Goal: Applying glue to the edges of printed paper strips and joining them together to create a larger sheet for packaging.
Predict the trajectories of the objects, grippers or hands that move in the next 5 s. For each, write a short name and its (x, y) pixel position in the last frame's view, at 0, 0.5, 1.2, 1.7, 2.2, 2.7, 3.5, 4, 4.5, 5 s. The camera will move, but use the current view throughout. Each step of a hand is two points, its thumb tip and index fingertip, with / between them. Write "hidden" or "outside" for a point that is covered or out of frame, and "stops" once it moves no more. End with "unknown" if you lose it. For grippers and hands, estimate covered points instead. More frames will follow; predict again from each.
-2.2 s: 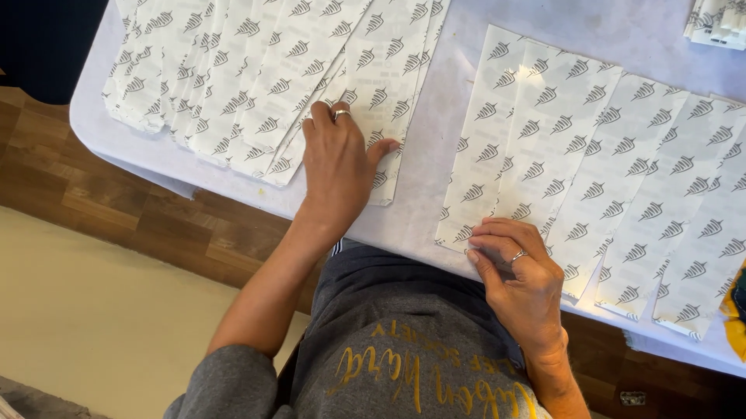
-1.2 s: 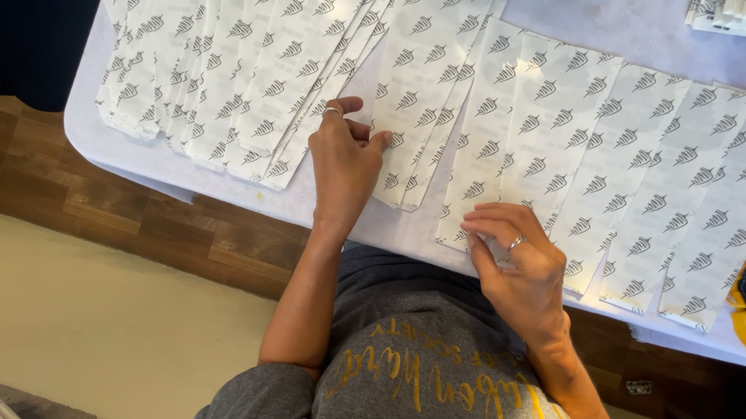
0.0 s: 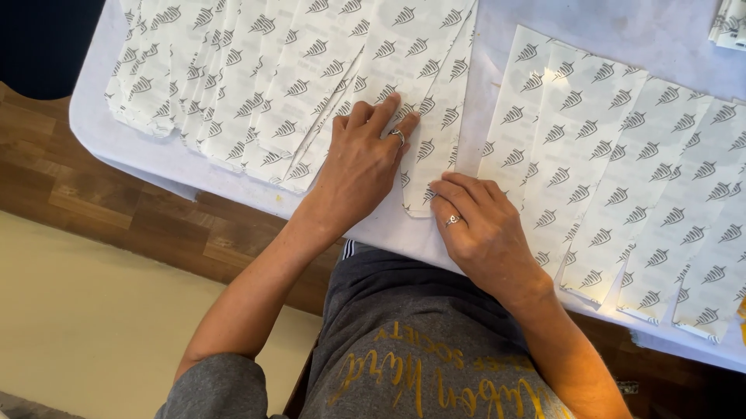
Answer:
leaf-printed white paper strip: (446, 116) (444, 115) (454, 128) (483, 133) (482, 126) (479, 123) (472, 124) (466, 125) (464, 127) (468, 131)
leaf-printed white paper strip: (399, 81) (400, 80) (392, 79) (387, 90) (387, 90) (387, 90) (387, 90) (387, 90) (387, 90) (389, 97)
left hand: (400, 141)/(412, 118) (398, 134)/(405, 111) (390, 104)/(413, 70) (454, 157)/(438, 117) (435, 151)/(427, 124) (430, 217)/(423, 206) (424, 228)/(416, 231) (419, 226)/(422, 219) (366, 192)/(378, 186) (370, 169)/(340, 125)
right hand: (431, 201)/(436, 202) (433, 209)/(437, 211) (499, 245)/(501, 232) (468, 262)/(469, 256) (473, 242)/(475, 235) (437, 242)/(442, 238) (437, 235)/(444, 242) (439, 233)/(443, 232) stops

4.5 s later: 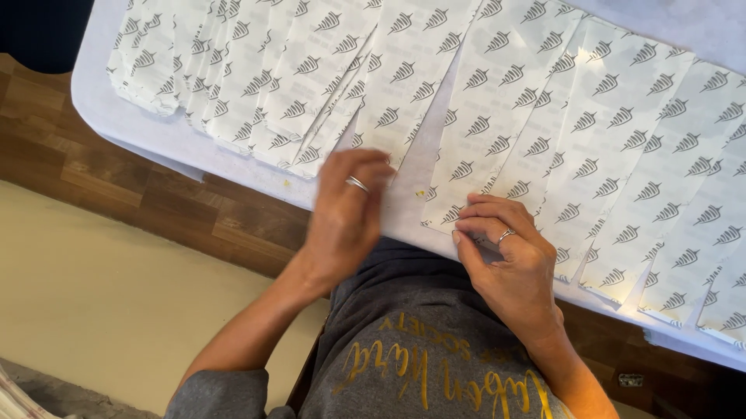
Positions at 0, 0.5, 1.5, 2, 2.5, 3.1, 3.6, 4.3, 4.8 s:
leaf-printed white paper strip: (404, 72) (408, 77) (434, 97) stops
stack of leaf-printed paper strips: (235, 64) (235, 64) (235, 64) (235, 64) (235, 64) (235, 64) (234, 32) (181, 14) (167, 5)
left hand: (379, 180)/(392, 174) (384, 155)/(353, 107) (400, 194)/(380, 170) (392, 193)/(370, 191) (379, 209)/(375, 204) (373, 201)/(369, 196) (340, 90)/(274, 24) (241, 43)/outside (214, 11)/(153, 1)
right hand: (458, 228)/(459, 225) (457, 230)/(459, 228) (391, 226)/(400, 218) (392, 216)/(398, 218) (394, 209)/(401, 217) (396, 208)/(405, 213) stops

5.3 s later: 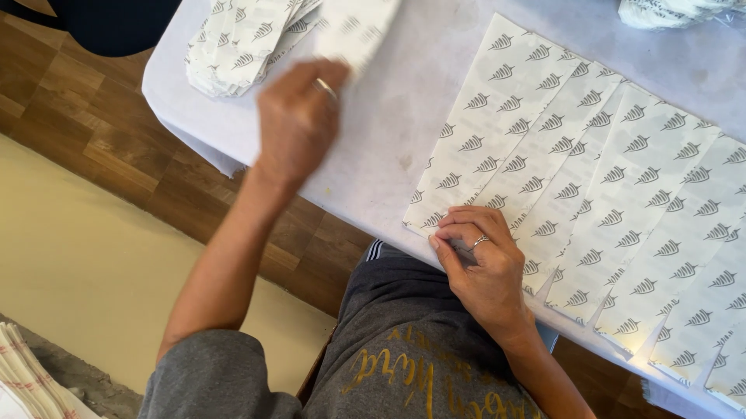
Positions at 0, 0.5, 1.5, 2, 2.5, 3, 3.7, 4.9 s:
leaf-printed white paper strip: (359, 23) (428, 74) (458, 112) (450, 109) (446, 109) (447, 110) (447, 110) (439, 109)
left hand: (332, 69)/(343, 76) (394, 171)/(417, 156) (390, 211)/(396, 193) (379, 209)/(386, 206) (373, 200)/(370, 203) (380, 201)/(374, 200) (369, 194)/(372, 190) (285, 35)/(291, 42)
right hand: (435, 231)/(439, 237) (433, 229)/(439, 230) (439, 225)/(444, 227) (389, 217)/(395, 214) (390, 209)/(392, 209) (394, 203)/(398, 210) (402, 215)/(403, 214) (402, 215)/(399, 218)

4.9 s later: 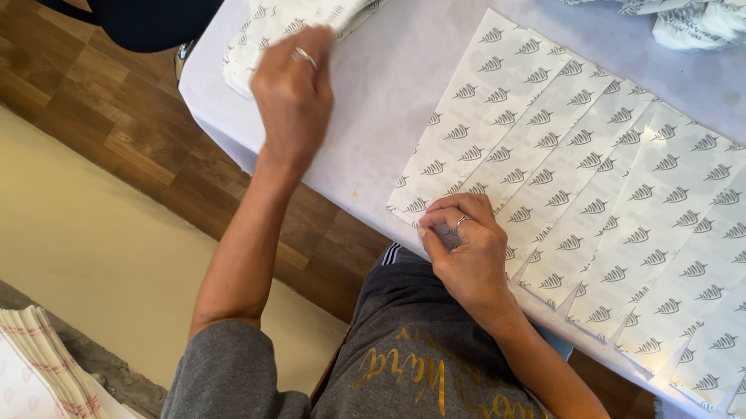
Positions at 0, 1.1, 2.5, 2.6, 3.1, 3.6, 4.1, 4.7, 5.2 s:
leaf-printed white paper strip: (326, 14) (410, 88) (412, 95) stops
leaf-printed white paper strip: hidden hidden hidden (303, 21) (315, 16) (351, 68) (338, 78) stops
left hand: (324, 39)/(329, 46) (357, 185)/(352, 177) (322, 66)/(293, 47) (312, 54)/(289, 35) (302, 46)/(301, 51) (326, 154)/(324, 149) (299, 170)/(294, 155) (292, 164)/(288, 163) (294, 154)/(290, 153)
right hand: (426, 221)/(423, 223) (367, 193)/(372, 185) (381, 191)/(378, 190) (379, 193)/(376, 193) (378, 195)/(374, 196) (372, 195)/(371, 194) (291, 180)/(297, 170) (304, 172)/(305, 172) (313, 165)/(314, 171)

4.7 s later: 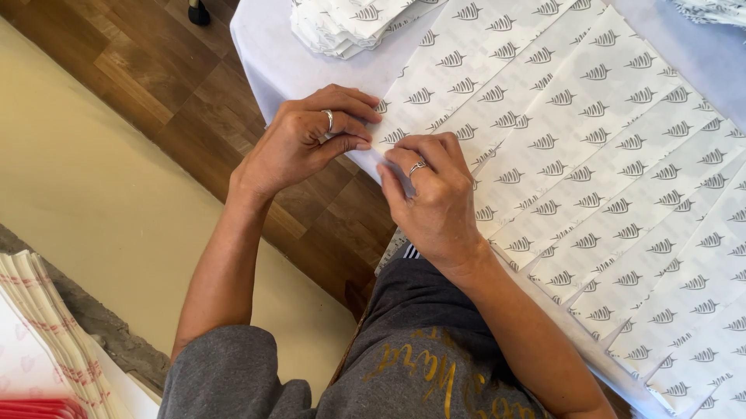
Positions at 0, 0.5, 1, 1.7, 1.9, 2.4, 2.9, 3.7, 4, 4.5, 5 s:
leaf-printed white paper strip: (452, 58) (452, 58) outside stops
left hand: (375, 144)/(369, 141) (377, 133)/(373, 131) (368, 135)/(387, 128) (563, 245)/(576, 248) outside outside outside/(735, 418) outside outside (690, 402)/outside (694, 406)/outside
right hand: (387, 156)/(389, 157) (391, 148)/(396, 156) (407, 165)/(407, 160) outside outside outside outside outside outside outside outside

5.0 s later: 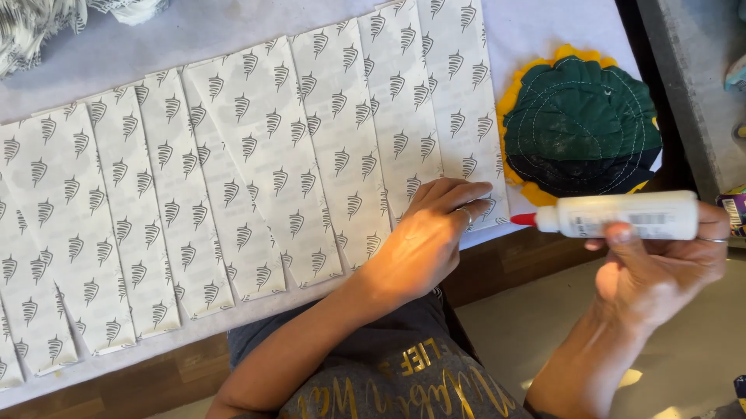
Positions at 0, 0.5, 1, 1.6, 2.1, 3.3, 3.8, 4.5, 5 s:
white glue bottle with red tip: (612, 216) (533, 226) (520, 229) (506, 233) (482, 233) (416, 250) (424, 246) (382, 255) (342, 268)
left hand: (446, 230)/(484, 204) (429, 256)/(428, 231) (428, 252)/(427, 230) (394, 235)/(430, 224) (357, 246)/(348, 265) (341, 254)/(360, 238) (304, 267)/(299, 267) (308, 291)/(300, 268) (279, 281)/(301, 262)
right hand: (612, 227)/(665, 213) (536, 241)/(581, 212) (514, 243)/(563, 215) (504, 246)/(549, 220) (486, 248)/(528, 221) (417, 266)/(452, 229) (426, 264)/(468, 226) (380, 273)/(412, 234) (343, 286)/(370, 242)

